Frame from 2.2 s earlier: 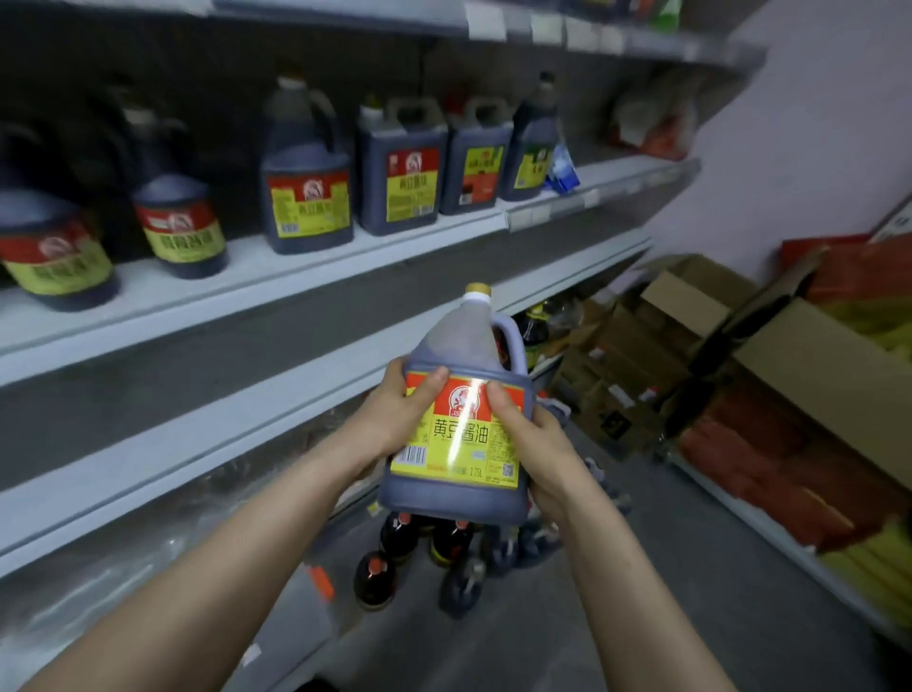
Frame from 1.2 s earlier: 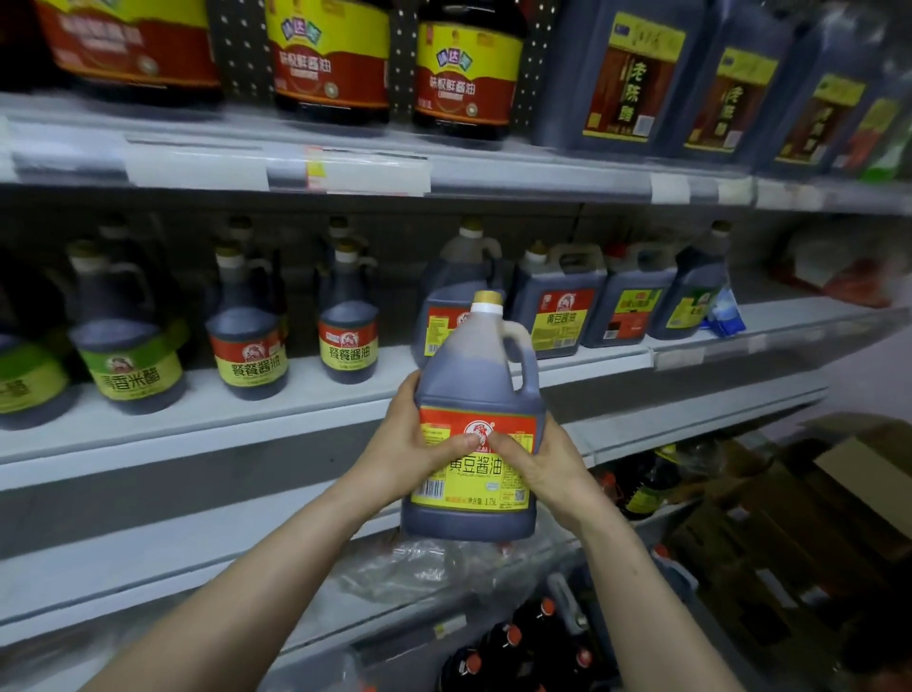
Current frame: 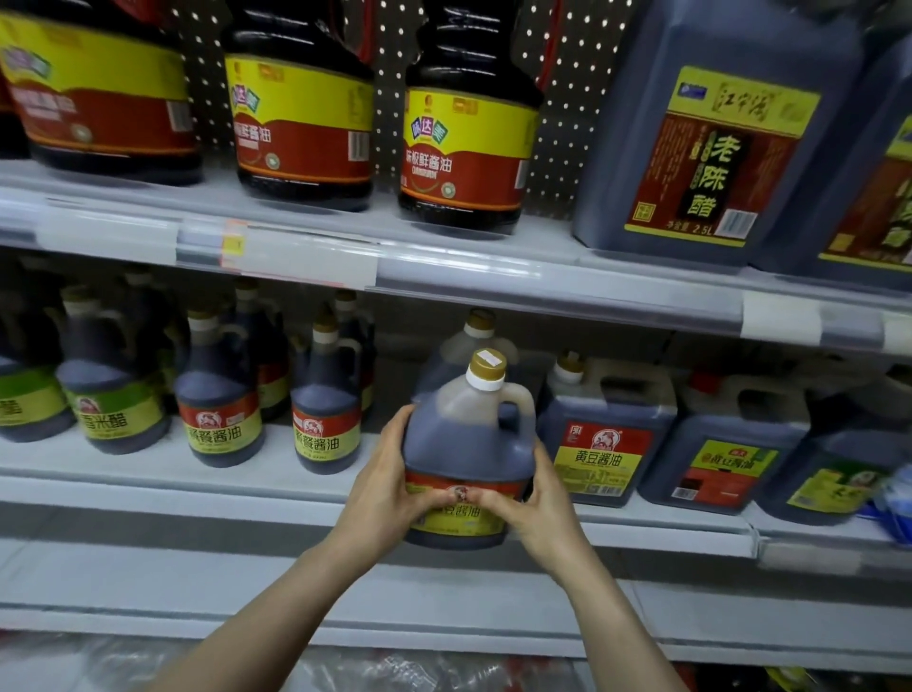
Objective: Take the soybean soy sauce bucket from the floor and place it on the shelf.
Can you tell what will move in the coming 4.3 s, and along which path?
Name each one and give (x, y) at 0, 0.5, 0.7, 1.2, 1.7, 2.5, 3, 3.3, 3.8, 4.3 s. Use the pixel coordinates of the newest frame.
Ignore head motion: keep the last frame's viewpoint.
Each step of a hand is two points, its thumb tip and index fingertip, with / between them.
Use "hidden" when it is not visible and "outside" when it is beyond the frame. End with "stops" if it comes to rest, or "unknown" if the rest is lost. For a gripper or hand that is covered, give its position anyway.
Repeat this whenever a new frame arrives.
soybean soy sauce jug with gold cap: (469, 454) (469, 442) (469, 440) (470, 436) (468, 426) (467, 407) (465, 401) (463, 397) (458, 389) (443, 385)
left hand: (467, 490)/(419, 402) (469, 476)/(428, 393) (468, 472)/(422, 391) (461, 493)/(413, 397) (456, 486)/(414, 390) (455, 464)/(415, 385) (449, 451)/(414, 386) (448, 447)/(408, 370) (443, 446)/(408, 374) (393, 610)/(403, 525)
right hand: (468, 485)/(506, 423) (467, 475)/(506, 416) (463, 472)/(507, 419) (464, 501)/(516, 436) (465, 488)/(515, 429) (466, 465)/(512, 411) (465, 452)/(511, 411) (464, 447)/(503, 417) (466, 450)/(499, 426) (451, 635)/(479, 583)

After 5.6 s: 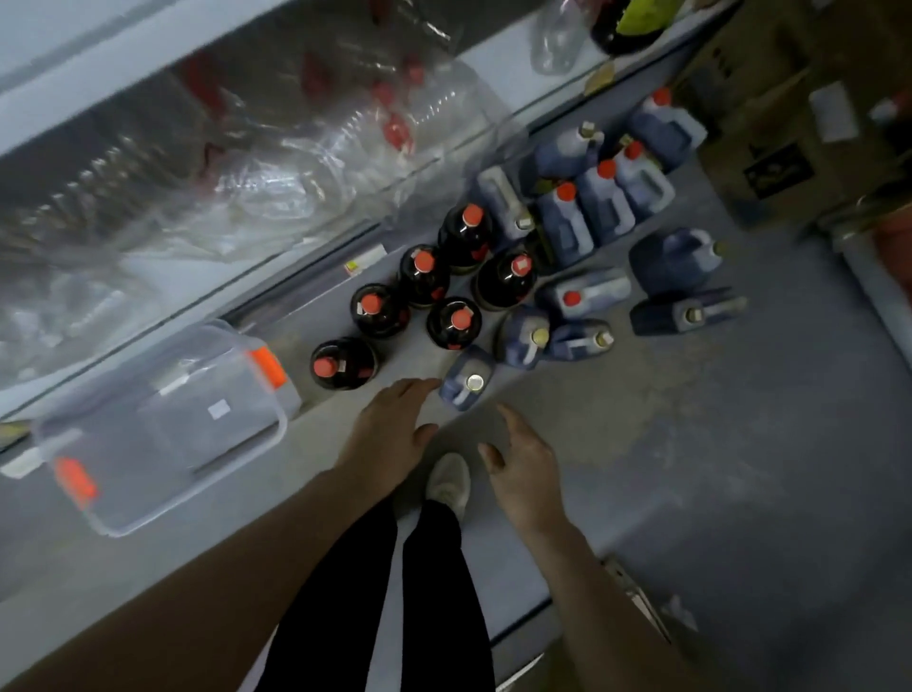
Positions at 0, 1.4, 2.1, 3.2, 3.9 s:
soybean soy sauce jug with gold cap: (467, 378) (462, 400) (469, 405) (487, 467) hidden
left hand: (434, 425)/(436, 376) (447, 412)/(460, 374) (453, 417)/(456, 383) (470, 440)/(454, 433) unknown
right hand: (479, 447)/(498, 408) (473, 422)/(478, 388) (475, 435)/(485, 409) (535, 452)/(515, 446) unknown

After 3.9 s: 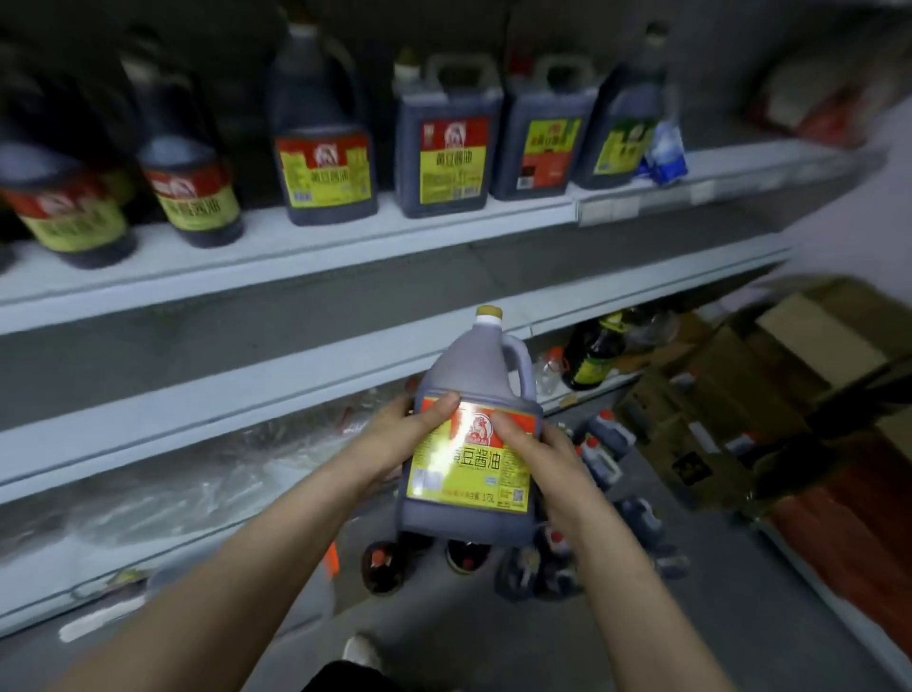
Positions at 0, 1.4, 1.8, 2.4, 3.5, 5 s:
soybean soy sauce jug with gold cap: (475, 438) (346, 174) (343, 164) (340, 168) (341, 166) (325, 155)
left hand: (462, 400)/(450, 415) (324, 180)/(287, 131) (323, 166)/(275, 112) (324, 169)/(277, 129) (337, 206)/(281, 143) (322, 189)/(279, 154)
right hand: (486, 425)/(489, 425) (363, 186)/(373, 126) (362, 175)/(373, 117) (354, 171)/(365, 119) (363, 194)/(383, 144) (349, 174)/(368, 129)

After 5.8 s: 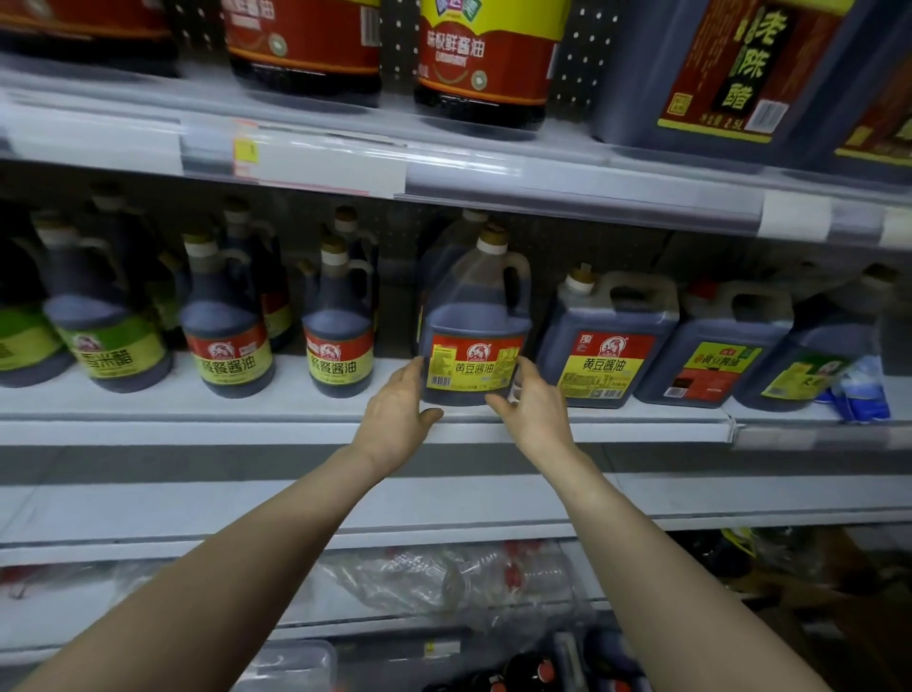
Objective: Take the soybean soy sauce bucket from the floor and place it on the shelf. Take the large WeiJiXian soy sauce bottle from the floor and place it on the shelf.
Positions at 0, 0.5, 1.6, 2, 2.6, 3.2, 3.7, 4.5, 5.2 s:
soybean soy sauce jug with gold cap: (475, 324) (465, 348) stops
left hand: (440, 410)/(422, 353) (512, 458)/(513, 417) outside/(710, 686) outside outside outside outside outside outside
right hand: (486, 397)/(507, 367) (558, 475)/(581, 435) outside outside outside outside outside outside outside

